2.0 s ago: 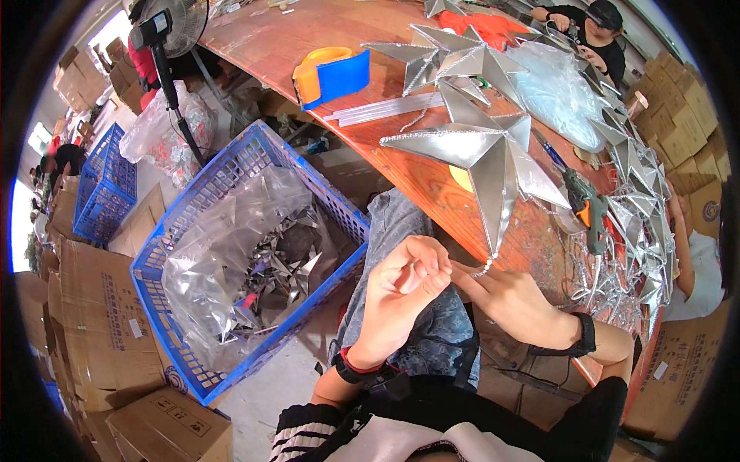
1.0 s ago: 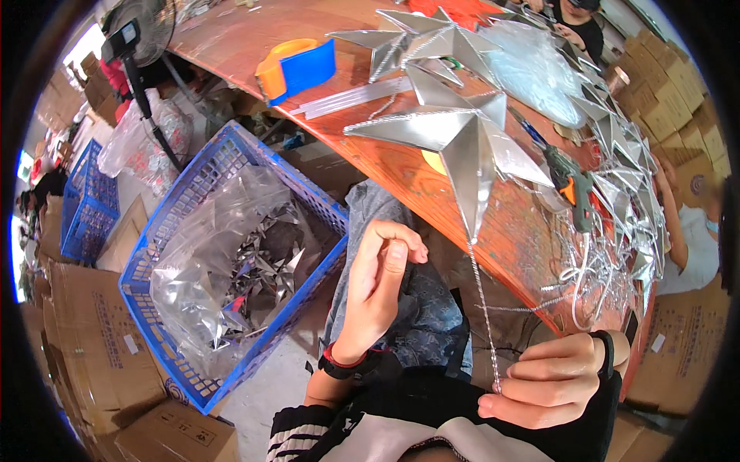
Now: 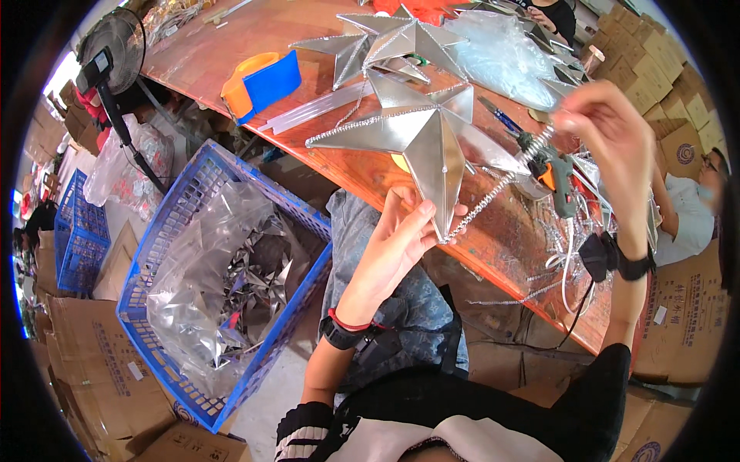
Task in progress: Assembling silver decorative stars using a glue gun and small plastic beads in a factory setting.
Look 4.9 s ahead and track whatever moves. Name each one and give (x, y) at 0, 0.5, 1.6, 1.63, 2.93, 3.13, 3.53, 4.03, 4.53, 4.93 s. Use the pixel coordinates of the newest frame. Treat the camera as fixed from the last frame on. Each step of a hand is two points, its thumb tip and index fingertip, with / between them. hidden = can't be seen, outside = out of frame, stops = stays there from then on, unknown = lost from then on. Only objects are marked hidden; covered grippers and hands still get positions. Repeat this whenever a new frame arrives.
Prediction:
large silver star: (432, 125) (433, 120) (431, 114) (432, 114) (412, 125) (412, 125) (423, 122) (422, 108) stops
silver bead string: (499, 187) (454, 173) (448, 179) (449, 179) (434, 182) (434, 182) (423, 169) (363, 116) stops
left hand: (419, 207)/(419, 202) (420, 208)/(398, 192) (442, 157)/(438, 128) (442, 157)/(438, 129) (342, 204)/(335, 175) (438, 233)/(409, 194) (442, 188)/(407, 168) (356, 136)/(339, 118) (365, 144)/(333, 120) (405, 203)/(397, 190)
right hand: (560, 122)/(562, 114) (461, 102)/(463, 100) (453, 102)/(450, 97) (455, 103)/(452, 98) (574, 125)/(561, 130) (616, 222)/(606, 228) (613, 212)/(603, 223) (620, 216)/(609, 231) (614, 212)/(600, 218) (608, 203)/(598, 234)

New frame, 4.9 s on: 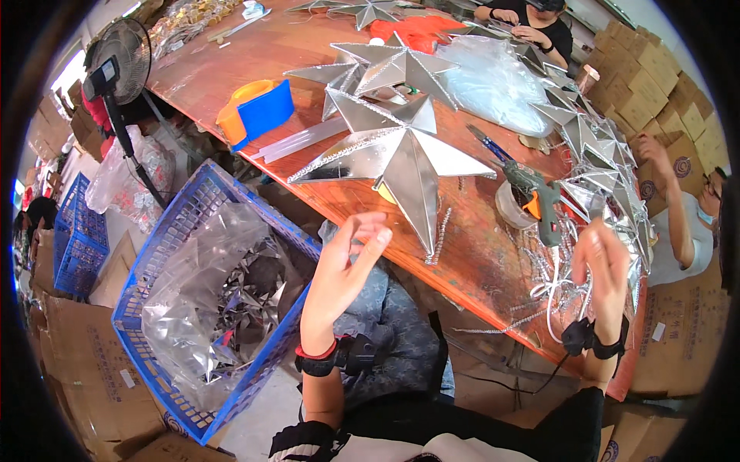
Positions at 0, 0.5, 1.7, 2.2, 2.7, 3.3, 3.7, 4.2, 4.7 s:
green and orange glue gun: (536, 194) (536, 194) (537, 240) (515, 258) (509, 255) (511, 208) (507, 199) (508, 146) (494, 138)
silver bead string: (442, 236) (442, 236) (415, 286) (411, 294) (413, 290) (418, 292) stops
left hand: (385, 234)/(380, 221) (426, 258)/(429, 244) (421, 312)/(425, 319) (419, 325)/(426, 332) (421, 325)/(426, 332) (422, 325)/(424, 329) stops
right hand: (591, 230)/(581, 262) (538, 265)/(528, 258) (529, 278)/(528, 256) (514, 296)/(517, 268) (518, 287)/(516, 261) (517, 239)/(513, 227) (512, 232)/(510, 230) (505, 181)/(499, 189) (492, 171)/(493, 179)

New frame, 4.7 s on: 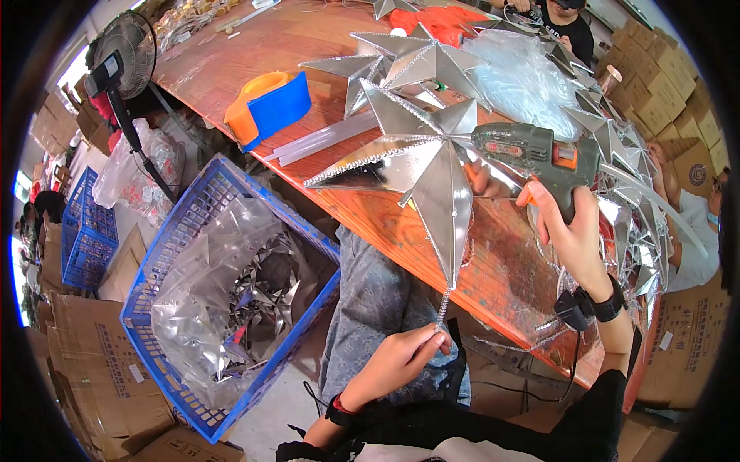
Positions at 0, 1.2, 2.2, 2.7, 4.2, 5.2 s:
green and orange glue gun: (538, 155) (589, 179) (566, 196) stops
silver bead string: (444, 307) (427, 308) (450, 298) (441, 304) (493, 203) (474, 203)
left hand: (441, 341)/(444, 341) (426, 344)/(427, 346) (470, 346)/(492, 344) (461, 354)/(474, 330) (445, 236)/(461, 226) (442, 235)/(464, 229)
right hand: (532, 190)/(530, 197) (587, 204)/(591, 207) (481, 373)/(472, 364) (493, 375)/(474, 361) (516, 124)/(511, 119) (475, 130)/(472, 125)

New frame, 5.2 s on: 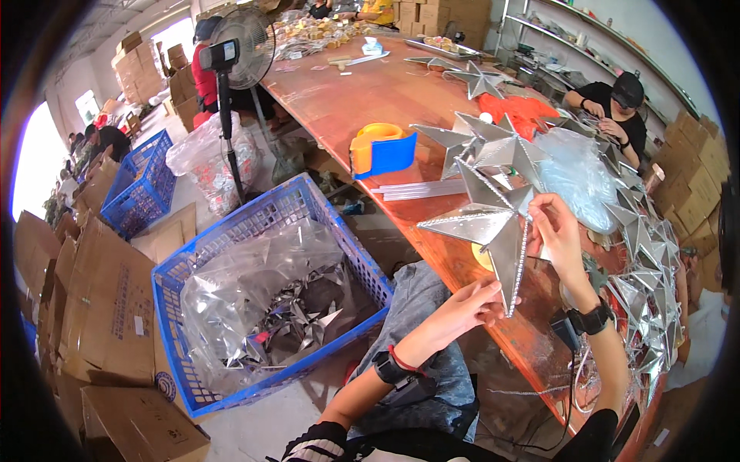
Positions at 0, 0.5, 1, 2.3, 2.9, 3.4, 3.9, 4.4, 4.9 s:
large silver star: (506, 222) (507, 223) (503, 222) (501, 221) (506, 224) (507, 219) (482, 196) (508, 222) (512, 224)
silver bead string: (521, 263) (520, 263) (514, 265) (511, 262) (512, 264) (503, 257) (430, 213) (462, 216) (464, 216)
left hand: (495, 281)/(510, 283) (494, 281)/(507, 291) (493, 280)/(503, 286) (490, 281)/(497, 289) (492, 309)/(475, 272) (506, 294)/(486, 268) (412, 241)/(404, 219) (432, 228)/(436, 208) (398, 237)/(407, 220)
right hand: (533, 209)/(532, 206) (532, 210)/(532, 208) (522, 213)/(523, 211) (521, 209)/(522, 207) (584, 294)/(570, 290) (522, 426)/(505, 420) (521, 424)/(503, 412) (514, 421)/(523, 413) (516, 411)/(517, 403)

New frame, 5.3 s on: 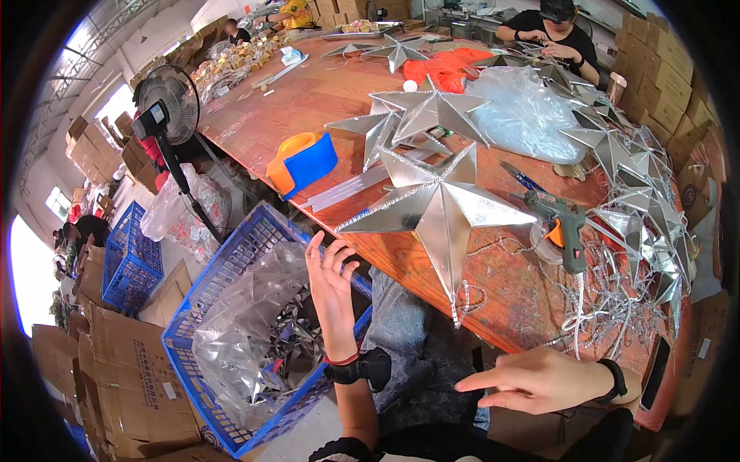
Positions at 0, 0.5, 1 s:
left hand: (310, 254)/(323, 232) (300, 258)/(307, 240) (338, 272)/(356, 281)
right hand: (488, 404)/(461, 389) (501, 392)/(479, 381) (600, 246)/(602, 244)

